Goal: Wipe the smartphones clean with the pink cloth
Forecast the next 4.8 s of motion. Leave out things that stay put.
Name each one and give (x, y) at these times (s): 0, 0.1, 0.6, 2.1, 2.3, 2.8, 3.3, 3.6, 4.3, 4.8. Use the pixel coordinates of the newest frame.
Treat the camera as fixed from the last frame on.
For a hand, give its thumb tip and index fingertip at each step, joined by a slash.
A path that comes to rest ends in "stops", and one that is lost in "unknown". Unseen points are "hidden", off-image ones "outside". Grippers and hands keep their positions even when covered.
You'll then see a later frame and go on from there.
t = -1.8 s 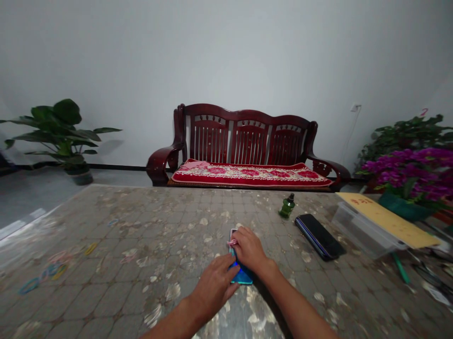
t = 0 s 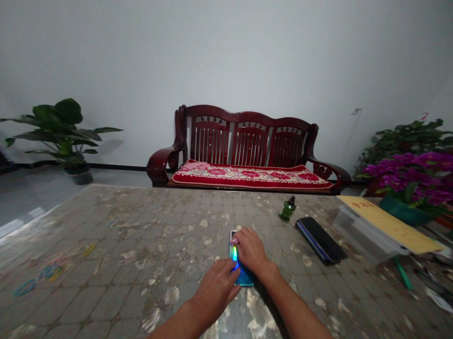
blue iridescent smartphone: (240, 259) (240, 259) (240, 260) (240, 260) (240, 259) (241, 263) (241, 265) (239, 265) (231, 254) (236, 261)
small pink cloth: (235, 241) (236, 246) (239, 245) (240, 249) (237, 241) (241, 250) (245, 257) (244, 256) (245, 246) (239, 248)
left hand: (238, 286)/(242, 276) (238, 285)/(242, 276) (236, 288)/(241, 276) (238, 286)/(241, 277) (238, 288)/(240, 277) (233, 276)/(234, 281) (234, 245)/(249, 242) (223, 251)/(245, 240) (220, 267)/(217, 252) (222, 290)/(230, 262)
right hand: (238, 243)/(235, 245) (238, 246)/(235, 248) (241, 244)/(237, 247) (241, 247)/(239, 249) (239, 242)/(236, 245) (244, 250)/(240, 252) (248, 255)/(243, 257) (248, 254)/(243, 256) (247, 246)/(246, 250) (242, 246)/(238, 249)

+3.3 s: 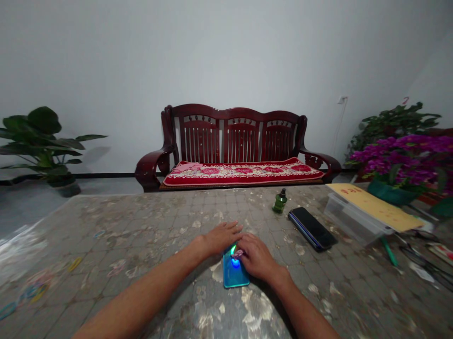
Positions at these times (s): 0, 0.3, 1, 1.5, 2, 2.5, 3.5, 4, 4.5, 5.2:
blue iridescent smartphone: (235, 262) (234, 262) (224, 251) (229, 258) (233, 260) (235, 260) (224, 255) stops
small pink cloth: (239, 253) (237, 253) (238, 243) (232, 245) (239, 247) (240, 248) (226, 232) (226, 231) (221, 228) (216, 243)
left hand: (227, 243)/(243, 238) (217, 249)/(239, 237) (214, 266)/(210, 251) (217, 288)/(224, 260) (228, 292)/(234, 268) (230, 293)/(235, 269) (229, 283)/(227, 271) (221, 277)/(229, 265) stops
right hand: (241, 251)/(237, 254) (241, 250)/(237, 252) (240, 242)/(239, 246) (235, 243)/(232, 246) (242, 245)/(241, 249) (242, 248)/(242, 252) (228, 235)/(227, 238) (229, 233)/(228, 236) (222, 229)/(221, 231) (218, 241)/(217, 245)

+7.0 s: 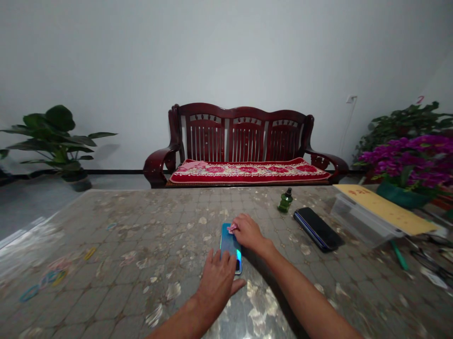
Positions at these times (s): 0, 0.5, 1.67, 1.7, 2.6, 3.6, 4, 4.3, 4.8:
blue iridescent smartphone: (231, 248) (231, 248) (232, 242) (232, 242) (228, 235) (228, 238) (236, 254) stops
small pink cloth: (232, 228) (232, 224) (243, 214) (242, 214) (244, 209) (236, 213) (227, 221) (242, 220) (235, 233)
left hand: (241, 281)/(233, 265) (234, 274)/(237, 255) (215, 259)/(226, 247) (215, 258)/(226, 246) (210, 240)/(217, 236) (219, 257)/(219, 239) (227, 280)/(232, 257) (233, 282)/(239, 263) (233, 283)/(239, 267)
right hand: (234, 231)/(233, 232) (233, 226)/(232, 227) (243, 215)/(244, 218) (243, 215)/(244, 217) (239, 209)/(239, 211) (236, 215)/(235, 215) (229, 222)/(228, 223) (241, 223)/(240, 225) (238, 232)/(237, 235)

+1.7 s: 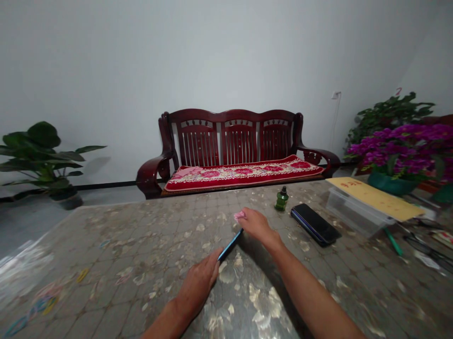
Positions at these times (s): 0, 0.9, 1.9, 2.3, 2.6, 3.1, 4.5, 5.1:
blue iridescent smartphone: (231, 246) (226, 240) (227, 243) (236, 258) stops
small pink cloth: (239, 217) (241, 211) (233, 216) (224, 225) (239, 222) (234, 236) (226, 236) (233, 230)
left hand: (214, 265)/(225, 251) (209, 247)/(215, 242) (219, 263)/(218, 244) (229, 286)/(232, 262) (235, 288)/(240, 267) (235, 288)/(240, 271) stops
right hand: (240, 218)/(241, 220) (236, 212)/(236, 214) (234, 218)/(232, 218) (227, 226)/(225, 227) (239, 226)/(238, 228) (236, 235)/(236, 238) (229, 235)/(227, 239) (236, 231)/(233, 234)

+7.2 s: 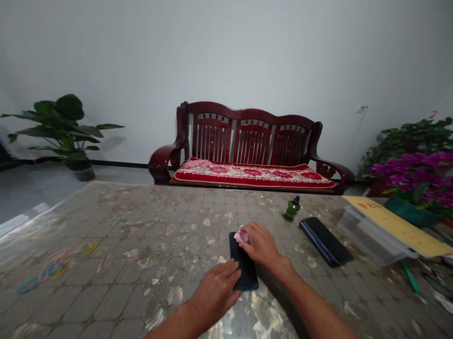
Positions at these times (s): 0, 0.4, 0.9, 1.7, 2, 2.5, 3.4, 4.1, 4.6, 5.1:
small pink cloth: (241, 236) (242, 237) (242, 235) (240, 234) (240, 234) (241, 240) (235, 244) (231, 237) (237, 241) (240, 238)
right hand: (241, 239)/(241, 236) (241, 240)/(242, 239) (241, 239)/(240, 235) (240, 237)/(240, 237) (240, 237)/(240, 239) (244, 240)/(239, 243) (243, 245)/(236, 246) (235, 238)/(233, 241) (244, 242)/(238, 245) (246, 239)/(241, 242)

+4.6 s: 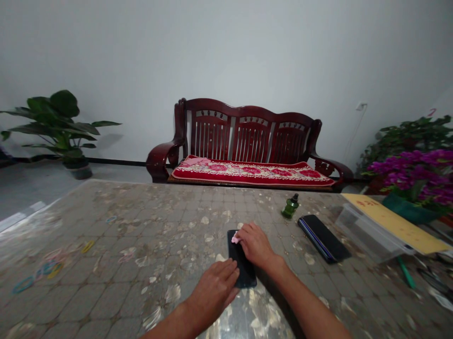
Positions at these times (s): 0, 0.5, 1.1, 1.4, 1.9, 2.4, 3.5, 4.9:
blue iridescent smartphone: (241, 259) (241, 258) (241, 258) (241, 259) (241, 259) (241, 259) (240, 260) (230, 252)
small pink cloth: (236, 238) (238, 236) (240, 248) (240, 244) (234, 242) (233, 243) (240, 257) (240, 236)
left hand: (236, 289)/(240, 275) (235, 287)/(240, 274) (236, 287)/(240, 276) (235, 287)/(240, 276) (237, 286)/(239, 280) (237, 286)/(239, 280) (228, 243)/(245, 242) (221, 267)/(225, 249)
right hand: (242, 240)/(236, 242) (244, 236)/(240, 239) (247, 248)/(241, 251) (247, 245)/(241, 247) (240, 241)/(236, 244) (240, 243)/(235, 245) (247, 258)/(240, 259) (246, 239)/(242, 240)

